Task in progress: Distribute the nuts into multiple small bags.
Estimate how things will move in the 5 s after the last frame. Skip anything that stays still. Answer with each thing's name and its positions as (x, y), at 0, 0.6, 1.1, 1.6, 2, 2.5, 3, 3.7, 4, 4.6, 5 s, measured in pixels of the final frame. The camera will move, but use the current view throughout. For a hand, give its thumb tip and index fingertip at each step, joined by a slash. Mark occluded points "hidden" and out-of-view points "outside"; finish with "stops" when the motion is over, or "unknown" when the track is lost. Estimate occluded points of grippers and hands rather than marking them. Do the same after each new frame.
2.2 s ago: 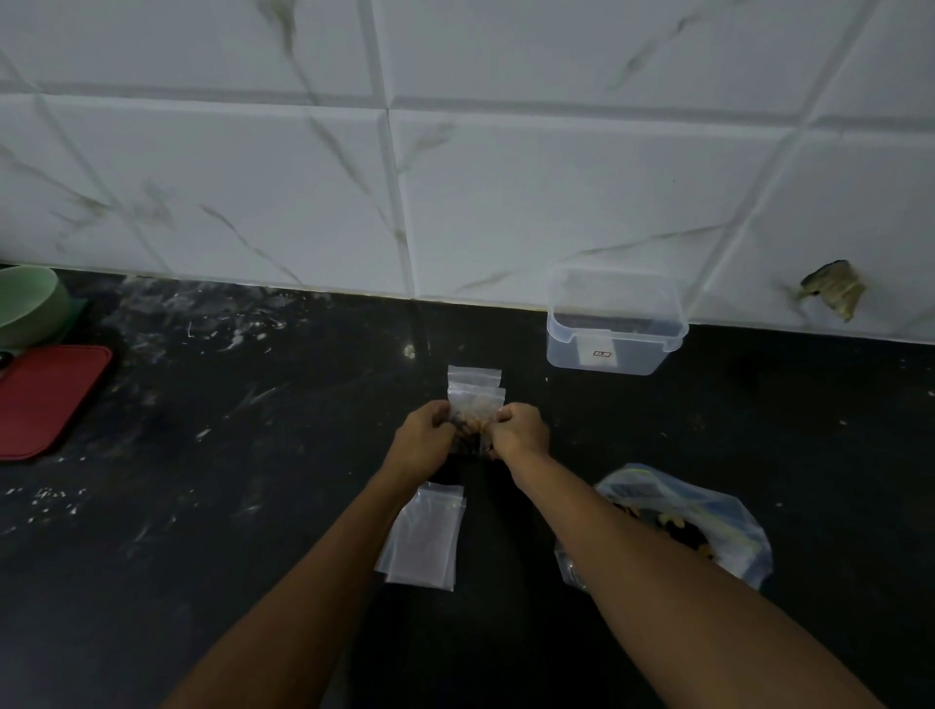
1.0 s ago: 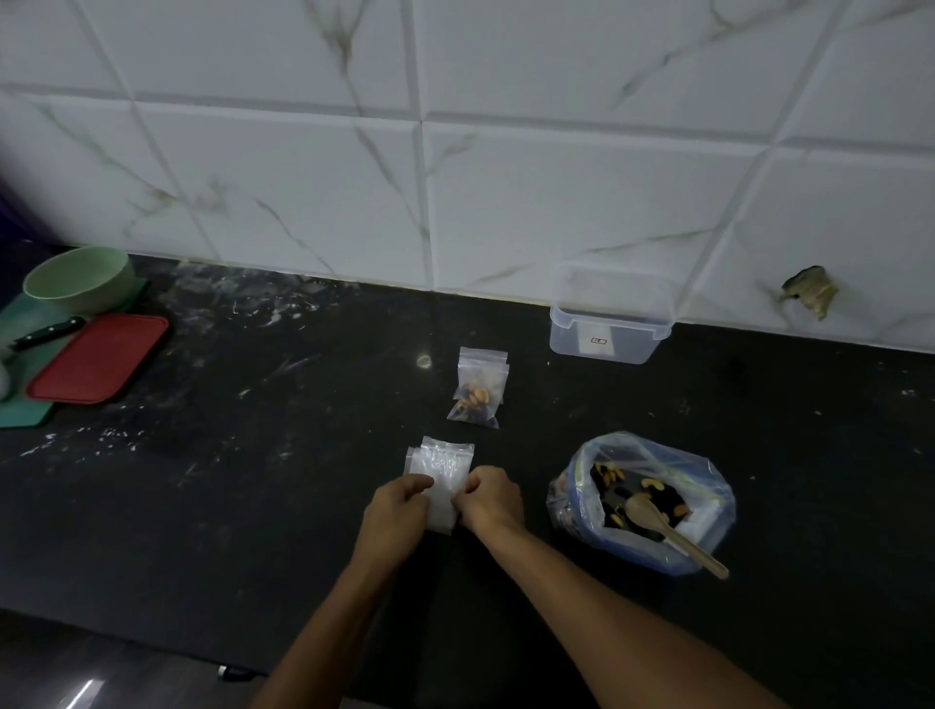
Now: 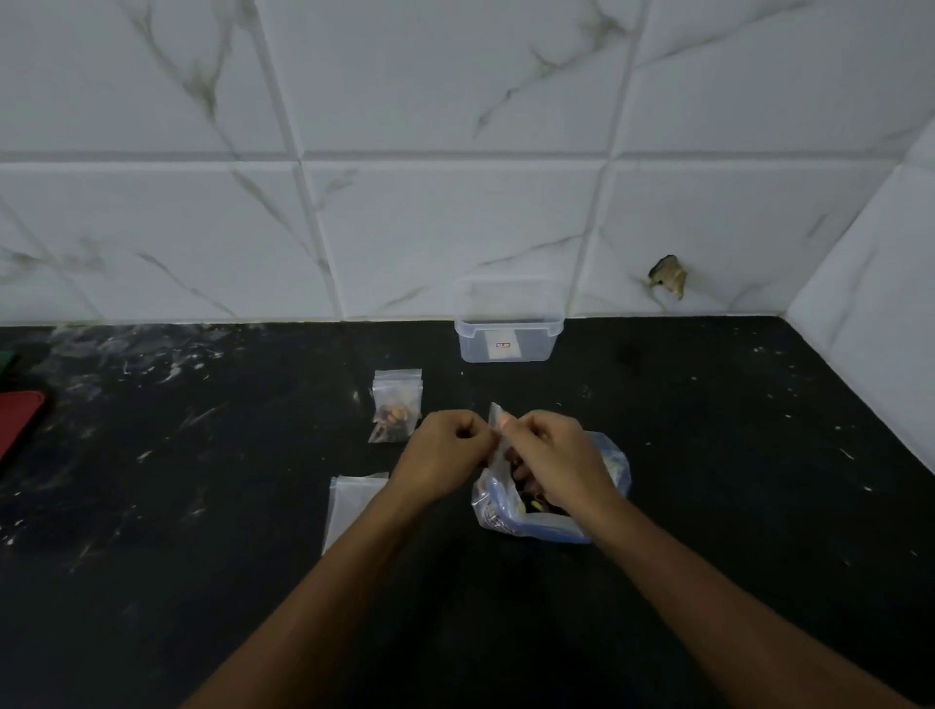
small clear zip bag: (497, 441) (542, 449) (542, 445) (502, 462) (503, 484) (503, 480) (510, 433) (525, 407) (510, 418) (508, 441) (508, 433)
small wooden spoon: (583, 506) (583, 506) (583, 506) (578, 504) (584, 485) (562, 496) (598, 428) (548, 397) (609, 394) (564, 463) (560, 455)
left hand: (493, 430)/(495, 448) (542, 460)/(534, 411) (559, 471)/(558, 412) (521, 477)/(511, 423) (530, 502)/(518, 446) (525, 494)/(515, 442) (539, 450)/(513, 398) (551, 424)/(525, 378) (549, 426)/(515, 388) (538, 454)/(517, 416) (539, 443)/(517, 406)
right hand: (501, 417)/(502, 444) (546, 428)/(563, 450) (556, 421)/(573, 444) (593, 512)/(594, 501) (602, 471)/(590, 477) (586, 486)/(575, 488) (642, 425)/(624, 427) (576, 421)/(571, 422) (637, 392)/(626, 384) (580, 459)/(567, 463) (577, 449)/(566, 449)

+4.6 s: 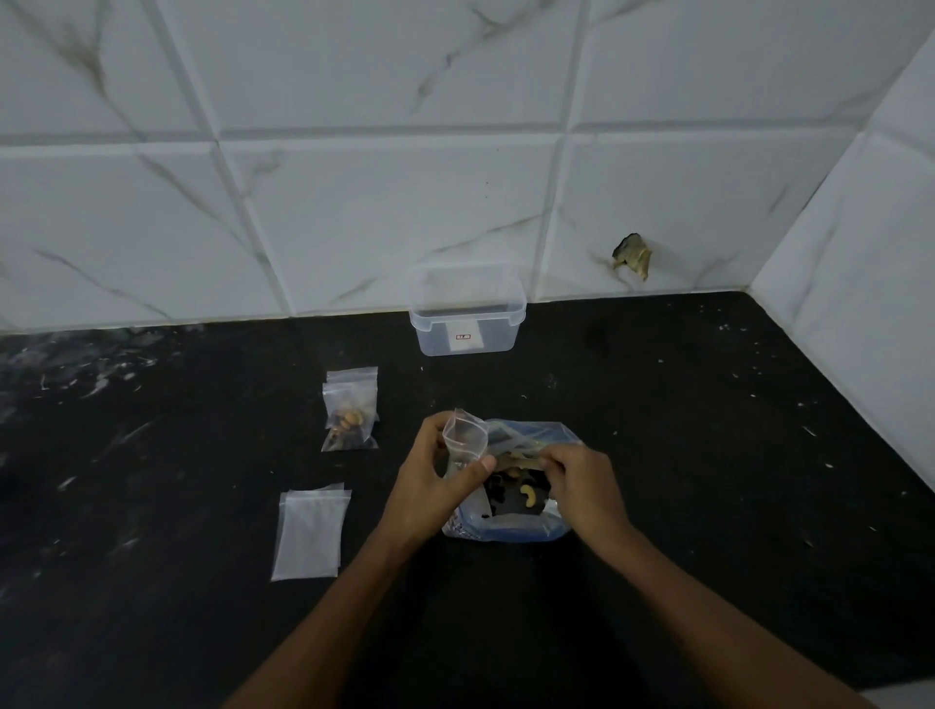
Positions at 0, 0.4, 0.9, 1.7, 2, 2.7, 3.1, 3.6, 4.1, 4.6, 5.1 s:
small clear zip bag: (465, 449) (465, 439) (460, 427) (483, 410) (467, 410) (454, 451) (453, 451) (453, 429) (474, 421) (453, 422) (453, 444)
small wooden spoon: (529, 462) (525, 453) (551, 431) (508, 394) (523, 366) (533, 477) (530, 473) (560, 412) (507, 409) (566, 385) (528, 477)
left hand: (496, 463)/(473, 420) (497, 451)/(474, 410) (492, 441)/(467, 395) (508, 422)/(479, 381) (495, 417)/(469, 379) (481, 464)/(459, 418) (478, 463)/(457, 418) (484, 442)/(458, 398) (503, 433)/(477, 391) (485, 430)/(458, 395) (481, 453)/(460, 420)
right hand: (545, 459)/(531, 463) (542, 447)/(531, 447) (595, 427)/(576, 427) (530, 412)/(526, 404) (554, 373)/(542, 368) (554, 473)/(547, 486) (557, 467)/(543, 468) (605, 412)/(586, 409) (532, 422)/(529, 421) (599, 384)/(587, 376) (548, 471)/(543, 490)

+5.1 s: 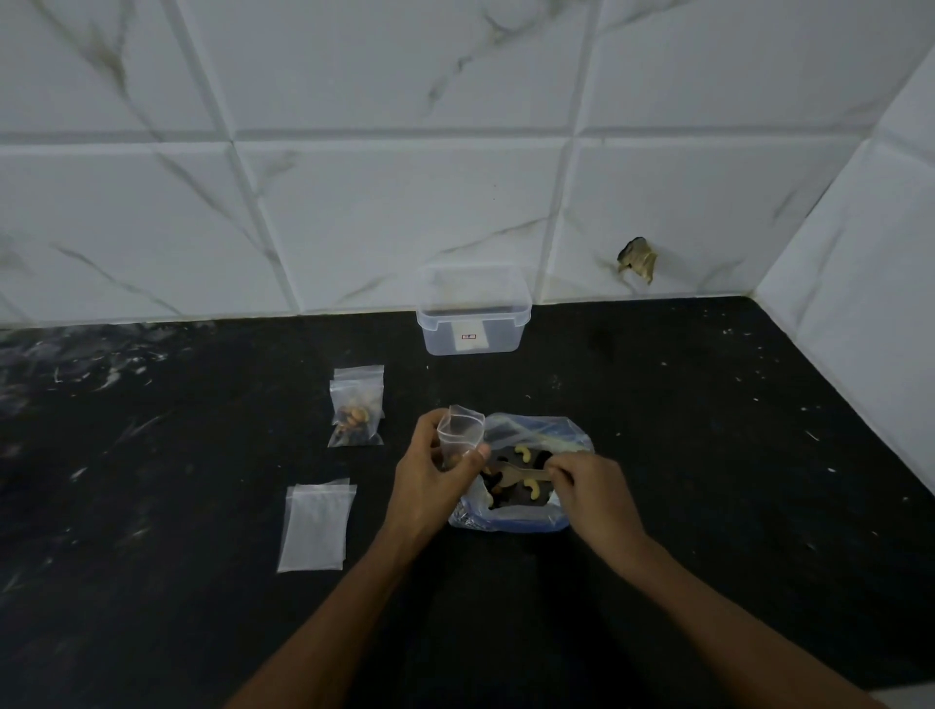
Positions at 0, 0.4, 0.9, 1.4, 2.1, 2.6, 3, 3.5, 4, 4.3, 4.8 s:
small clear zip bag: (459, 440) (454, 439) (465, 423) (474, 415) (450, 421) (458, 434) (465, 427) (479, 417) (466, 413) (460, 417) (470, 419)
small wooden spoon: (532, 474) (532, 470) (555, 397) (498, 404) (555, 464) (535, 475) (563, 413) (513, 409) (559, 384) (556, 479) (554, 481)
left hand: (486, 449)/(466, 416) (482, 448)/(460, 411) (493, 435)/(469, 394) (503, 424)/(477, 385) (479, 431)/(452, 394) (485, 445)/(461, 407) (493, 439)/(468, 399) (507, 429)/(474, 386) (497, 426)/(466, 385) (492, 430)/(457, 391) (508, 434)/(467, 388)
right hand: (551, 469)/(546, 488) (559, 464)/(546, 464) (603, 394)/(584, 393) (538, 429)/(525, 428) (580, 465)/(570, 461) (565, 473)/(549, 476) (608, 418)/(590, 411) (540, 428)/(529, 414) (599, 403)/(588, 382) (580, 486)/(568, 495) (476, 439)/(490, 397)

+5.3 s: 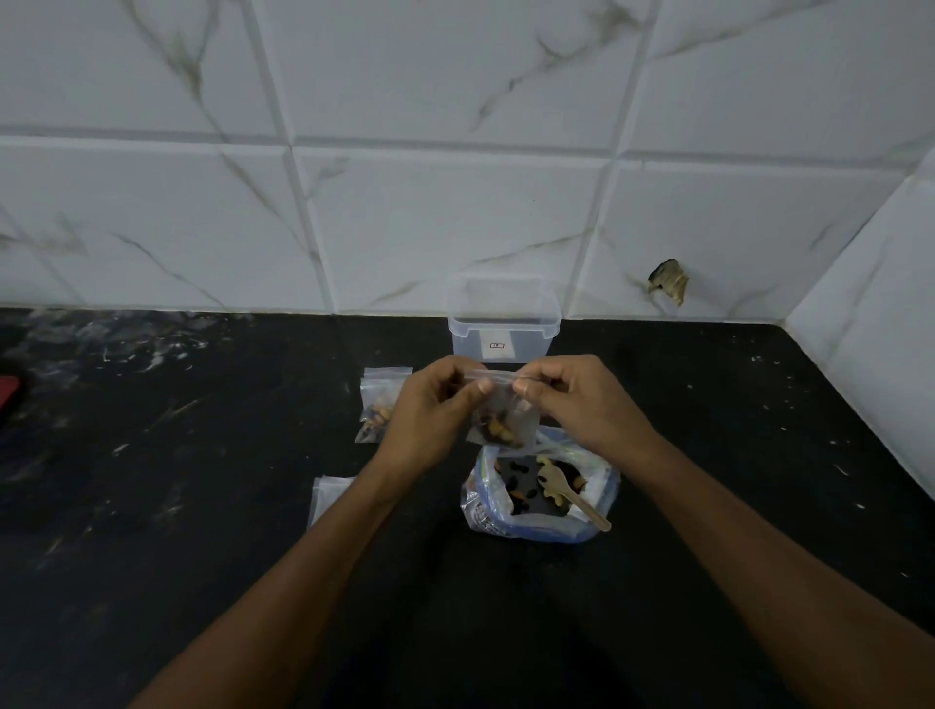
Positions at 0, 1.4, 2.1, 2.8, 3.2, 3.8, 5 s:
small clear zip bag: (503, 411) (478, 434) (390, 402) (379, 422) (379, 430) stops
small clear zip bag: (327, 500) (327, 500) (327, 500) (327, 500) (333, 514) (329, 521) (506, 480)
left hand: (484, 384)/(491, 377) (447, 411)/(453, 415) (360, 390)/(365, 379) (343, 436)/(353, 413) (310, 505)/(311, 480) (314, 529)/(316, 511) (513, 443)/(521, 470)
right hand: (517, 381)/(506, 390) (511, 414)/(505, 415) (400, 414)/(397, 406) (383, 431)/(388, 429) (383, 493)/(390, 498) (350, 530)/(355, 538) (510, 456)/(505, 461)

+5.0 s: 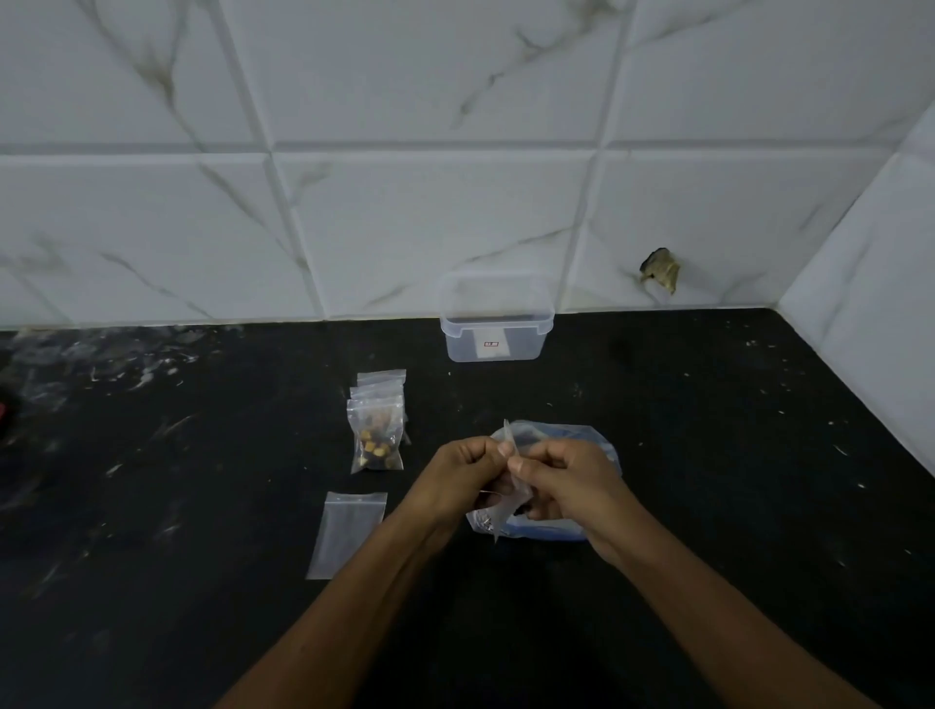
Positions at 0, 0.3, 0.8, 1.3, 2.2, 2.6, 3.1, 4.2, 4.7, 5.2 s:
small clear zip bag: (505, 482) (522, 483) (511, 485) (538, 450) (480, 444) (482, 461) (492, 477) (489, 447) (514, 432) (485, 440)
small wooden spoon: (579, 494) (579, 494) (579, 494) (579, 494) (566, 492) (571, 460) (566, 477) (579, 442) (547, 424) (588, 429)
left hand: (511, 444)/(521, 471) (512, 461)/(512, 484) (505, 468)/(505, 481) (572, 515)/(541, 390) (514, 463)/(484, 398) (512, 479)/(492, 427) (520, 498)/(506, 447) (525, 467)/(498, 416) (552, 449)/(523, 406) (521, 453)/(495, 413)
right hand: (509, 457)/(504, 463) (544, 471)/(533, 475) (547, 465)/(546, 482) (552, 425)/(554, 437) (576, 505)/(580, 486) (585, 497)/(579, 472) (576, 493)/(575, 502) (609, 446)/(593, 445) (565, 435)/(562, 435) (607, 419)/(600, 423)

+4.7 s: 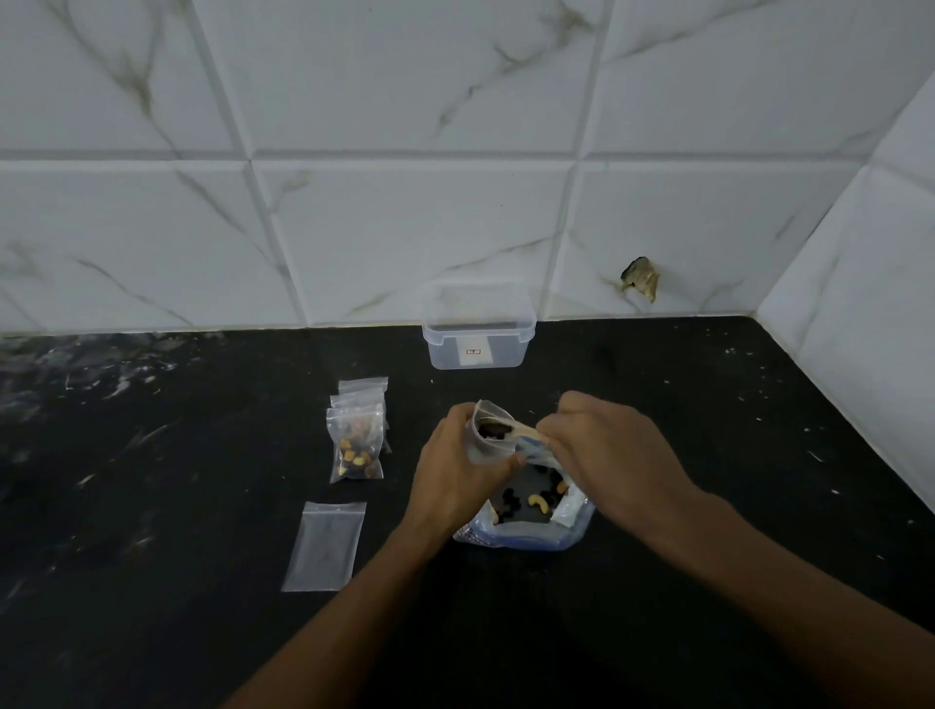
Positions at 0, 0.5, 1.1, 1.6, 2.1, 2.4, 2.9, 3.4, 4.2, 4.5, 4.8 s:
small clear zip bag: (492, 440) (464, 448) (477, 475) (465, 456) (490, 433) (497, 436) (457, 439) (463, 463) (455, 449) (476, 434) (489, 430)
small wooden spoon: (524, 433) (565, 437) (526, 512) (555, 483) (549, 410) (508, 430) (564, 404) (523, 479) (555, 461) (555, 406) (526, 418)
left hand: (527, 458)/(499, 415) (498, 462)/(472, 422) (509, 496)/(487, 445) (501, 474)/(473, 428) (524, 455)/(493, 404) (530, 455)/(504, 411) (499, 442)/(468, 415) (497, 475)/(475, 435) (489, 463)/(468, 424) (509, 449)/(481, 404) (521, 446)/(493, 402)
right hand: (540, 444)/(536, 444) (582, 428)/(576, 432) (542, 502)/(531, 514) (586, 480)/(574, 487) (580, 397)/(565, 402) (522, 443)/(517, 429) (587, 403)/(579, 401) (541, 479)/(532, 488) (584, 468)/(570, 467) (593, 405)/(576, 404) (545, 411)/(536, 412)

